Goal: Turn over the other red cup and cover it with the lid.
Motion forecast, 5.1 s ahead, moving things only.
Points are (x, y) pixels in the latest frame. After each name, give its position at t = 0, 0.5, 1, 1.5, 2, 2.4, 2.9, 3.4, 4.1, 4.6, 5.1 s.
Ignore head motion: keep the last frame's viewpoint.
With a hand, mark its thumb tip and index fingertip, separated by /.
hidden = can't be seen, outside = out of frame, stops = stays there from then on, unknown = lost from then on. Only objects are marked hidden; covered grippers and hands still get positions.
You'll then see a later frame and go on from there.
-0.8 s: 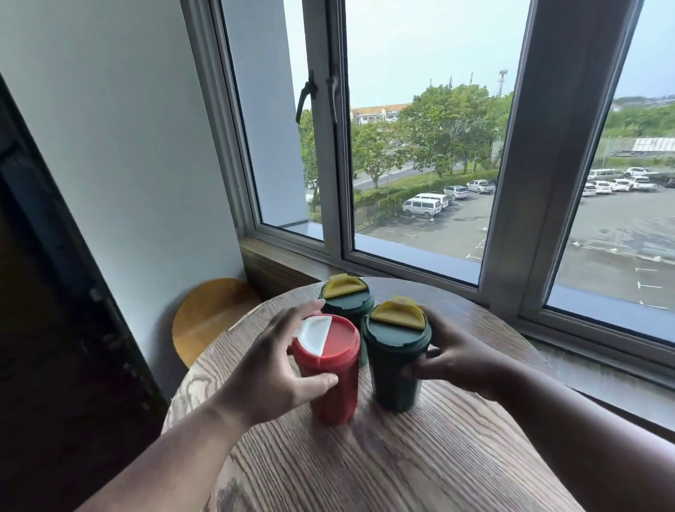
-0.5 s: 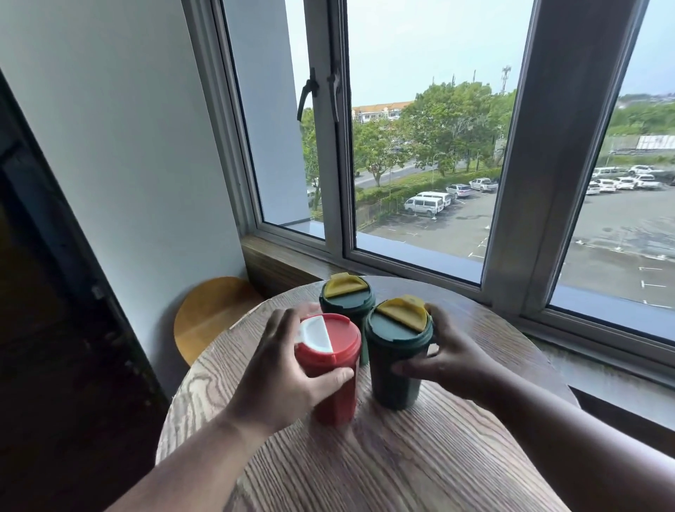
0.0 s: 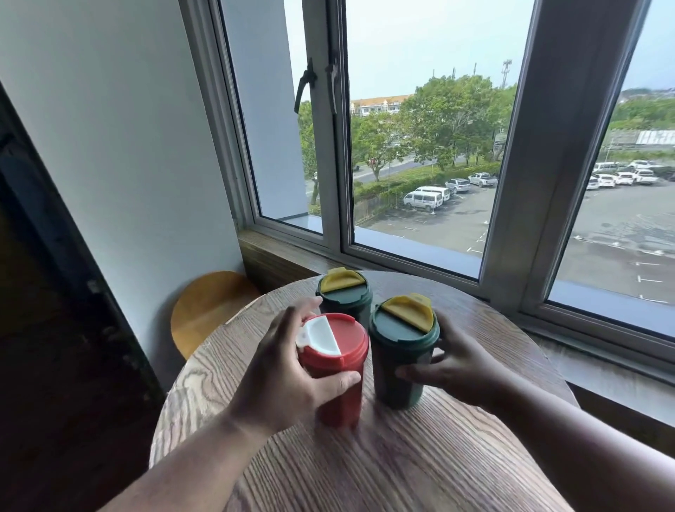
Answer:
left hand: (356, 382)/(322, 304) (368, 378)/(323, 300) (364, 376)/(327, 302) (366, 379)/(323, 301) (328, 334)/(316, 289) (326, 283)/(335, 283) (334, 291)/(340, 295) (330, 298)/(336, 292) (334, 295)/(340, 286) (334, 297)/(346, 297) (318, 273)/(340, 283)
right hand: (403, 381)/(403, 321) (379, 374)/(407, 314) (378, 375)/(414, 314) (381, 378)/(410, 315) (414, 327)/(418, 291) (374, 272)/(378, 284) (355, 285)/(363, 298) (353, 290)/(362, 299) (360, 287)/(372, 299) (361, 286)/(373, 299) (365, 274)/(374, 288)

